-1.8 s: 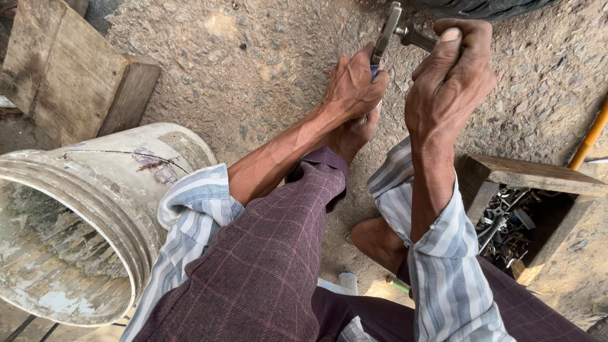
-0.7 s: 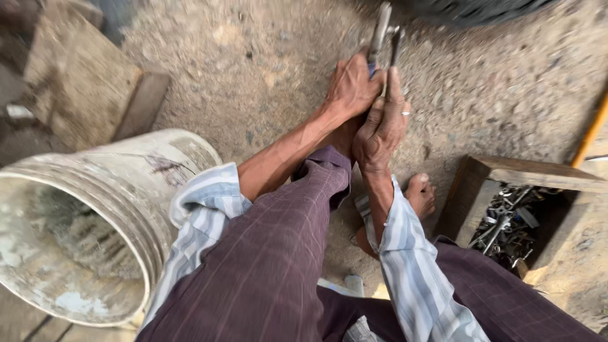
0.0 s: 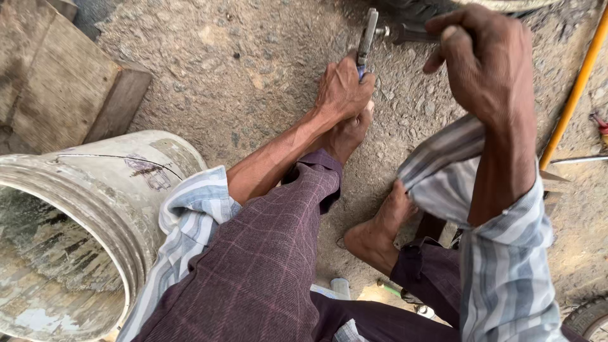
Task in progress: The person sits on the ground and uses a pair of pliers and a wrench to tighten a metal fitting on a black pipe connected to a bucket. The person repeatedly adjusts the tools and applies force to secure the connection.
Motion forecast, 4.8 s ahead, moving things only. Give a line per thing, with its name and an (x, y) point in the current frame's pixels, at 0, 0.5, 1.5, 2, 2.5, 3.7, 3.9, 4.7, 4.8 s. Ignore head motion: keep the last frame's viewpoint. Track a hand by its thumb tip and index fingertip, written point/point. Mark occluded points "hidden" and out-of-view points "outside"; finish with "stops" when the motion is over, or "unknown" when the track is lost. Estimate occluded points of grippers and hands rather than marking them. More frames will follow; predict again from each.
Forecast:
open-end metal wrench: (420, 34) (411, 23) hidden hidden hidden (402, 30) (398, 29) (393, 38) (393, 36)
blue-handled locking pliers: (365, 46) (365, 49) (361, 59) (362, 61) (363, 64) (365, 49) stops
right hand: (465, 25)/(437, 25) (447, 2)/(429, 19) unknown

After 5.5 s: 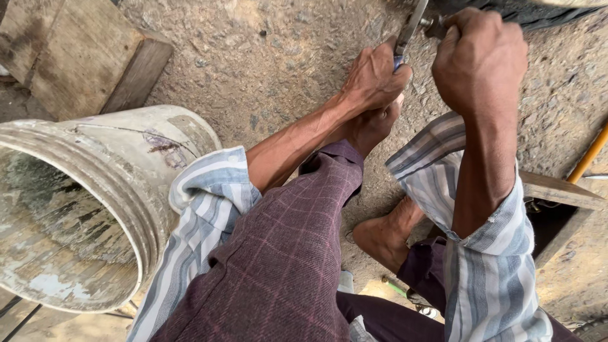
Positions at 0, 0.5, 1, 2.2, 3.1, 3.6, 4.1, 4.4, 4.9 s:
open-end metal wrench: (438, 28) (427, 48) (470, 42) (442, 28) (432, 29) (423, 57) (467, 34) (450, 29) (437, 30)
small silver bolt fitting: (425, 22) (425, 21) (430, 26) (424, 20) (418, 24) (416, 32) (425, 26) (422, 25) (421, 22)
right hand: (461, 25)/(452, 28) (410, 73)/(432, 47) (512, 53)/(494, 46) (471, 26)/(449, 22) (454, 36)/(446, 39) (417, 86)/(435, 62) (510, 44)/(488, 35) (485, 25)/(470, 21) (464, 35)/(446, 31)

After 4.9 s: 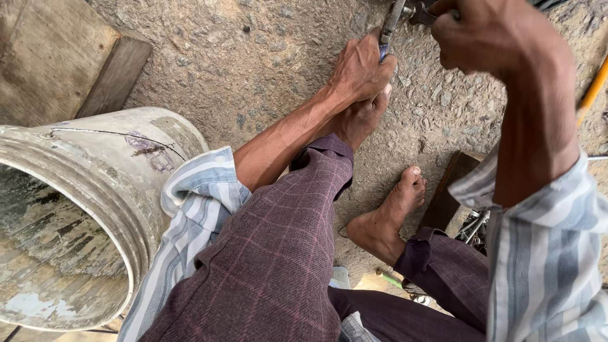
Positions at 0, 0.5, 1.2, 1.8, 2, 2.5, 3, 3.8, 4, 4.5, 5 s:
open-end metal wrench: (426, 14) (414, 17) (395, 33) outside (427, 2) (414, 10) (410, 16) (445, 17) (448, 1) (420, 10) (420, 12)
blue-handled locking pliers: (388, 30) (382, 31) (371, 25) (387, 23) (384, 25) (383, 28) (377, 32) (386, 23) (385, 25) (384, 22) (384, 29)
small silver bolt fitting: (408, 10) (399, 11) (388, 11) (405, 10) (403, 9) (402, 8) (403, 8) (406, 8) (405, 8) (402, 7) (403, 12)
left hand: (386, 58)/(380, 57) (382, 55)/(377, 54) (376, 53)/(361, 50) (385, 56)/(376, 57) (383, 56)/(376, 55) (382, 56)/(377, 55) (379, 56)/(372, 61) (385, 54)/(377, 51) (382, 55)/(375, 53) stops
right hand: (452, 19)/(434, 15) (444, 2)/(440, 13) (391, 68)/(399, 51) outside outside (448, 15)/(422, 13) (429, 19)/(431, 20) (495, 24)/(472, 24) outside (460, 18)/(444, 24) (441, 24)/(432, 20)

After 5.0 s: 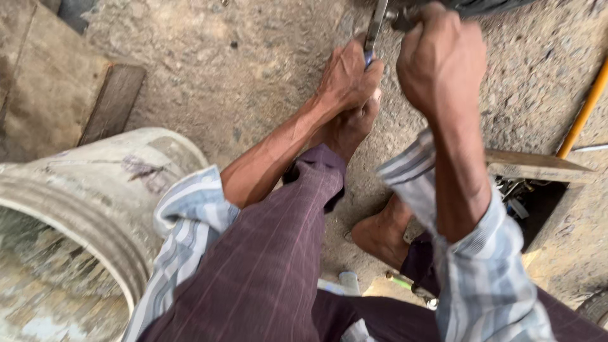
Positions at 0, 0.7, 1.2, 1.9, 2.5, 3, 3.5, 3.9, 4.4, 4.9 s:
open-end metal wrench: (405, 19) (458, 27) (418, 19) (407, 9) (393, 26) (428, 52) (417, 19) (408, 22) (418, 27) (426, 72)
blue-handled locking pliers: (373, 33) (370, 30) (372, 27) (369, 22) (365, 23) (380, 26) (373, 29) (375, 27) (386, 27) (372, 28)
left hand: (372, 61)/(366, 62) (374, 60)/(363, 63) (373, 58)/(365, 55) (371, 55)/(363, 60) (370, 54)/(361, 55) (376, 58)/(365, 51) (374, 60)/(366, 54) (381, 59)/(370, 54) (386, 62)/(373, 54) (378, 54)/(368, 44)
right hand: (427, 30)/(419, 25) (465, 54)/(460, 32) (439, 28)/(431, 10) (430, 8)/(419, 10) (391, 57)/(406, 28) (447, 60)/(438, 43) (454, 12)/(435, 13) (430, 15)/(420, 8) (435, 30)/(434, 22) (426, 85)/(440, 54)

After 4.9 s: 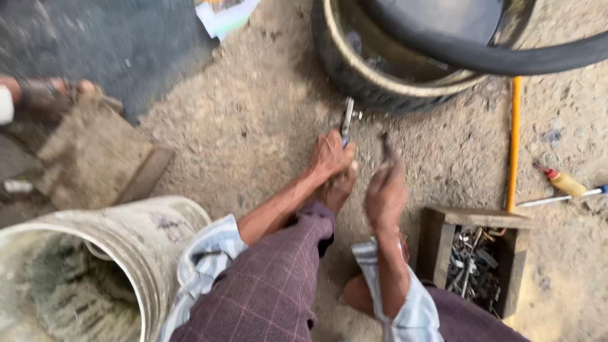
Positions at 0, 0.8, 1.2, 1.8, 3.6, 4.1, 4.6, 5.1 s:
open-end metal wrench: (387, 150) (378, 102) (376, 96) (374, 96) (377, 99) (372, 104) (368, 108) (368, 110)
right hand: (388, 159)/(394, 138) (397, 89)/(391, 99) (386, 75)/(383, 81) (386, 74)/(386, 83) (398, 74)/(393, 73) unknown

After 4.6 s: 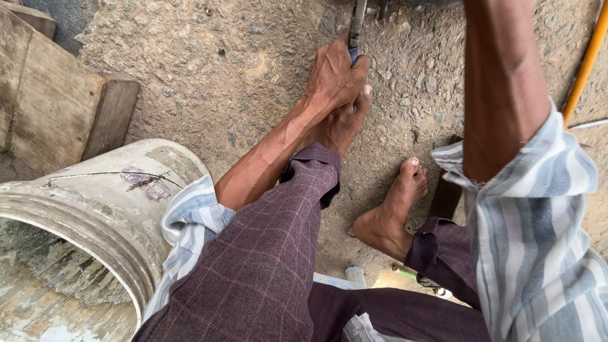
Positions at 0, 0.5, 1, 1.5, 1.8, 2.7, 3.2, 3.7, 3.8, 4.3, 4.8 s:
open-end metal wrench: (383, 9) (383, 11) (372, 29) (411, 3) outside (392, 30) (390, 34) (414, 32) (422, 8) outside outside
small silver bolt fitting: (371, 11) (371, 12) (360, 5) (365, 12) (365, 10) (372, 13) (366, 10) (364, 4) (365, 10) (366, 5) (368, 3)
left hand: (359, 56)/(353, 50) (359, 56)/(354, 48) (351, 53)/(344, 59) (355, 56)/(348, 64) (356, 55)/(348, 59) (354, 58)/(349, 61) (361, 59)/(349, 65) (356, 58)/(345, 61) (356, 59)/(347, 60) stops
right hand: outside (388, 25)/(391, 4) (369, 69)/(378, 43) (452, 2)/(436, 5) outside (393, 48)/(391, 39) (407, 62)/(411, 43) (434, 51)/(428, 43) (461, 10)/(447, 14) outside outside

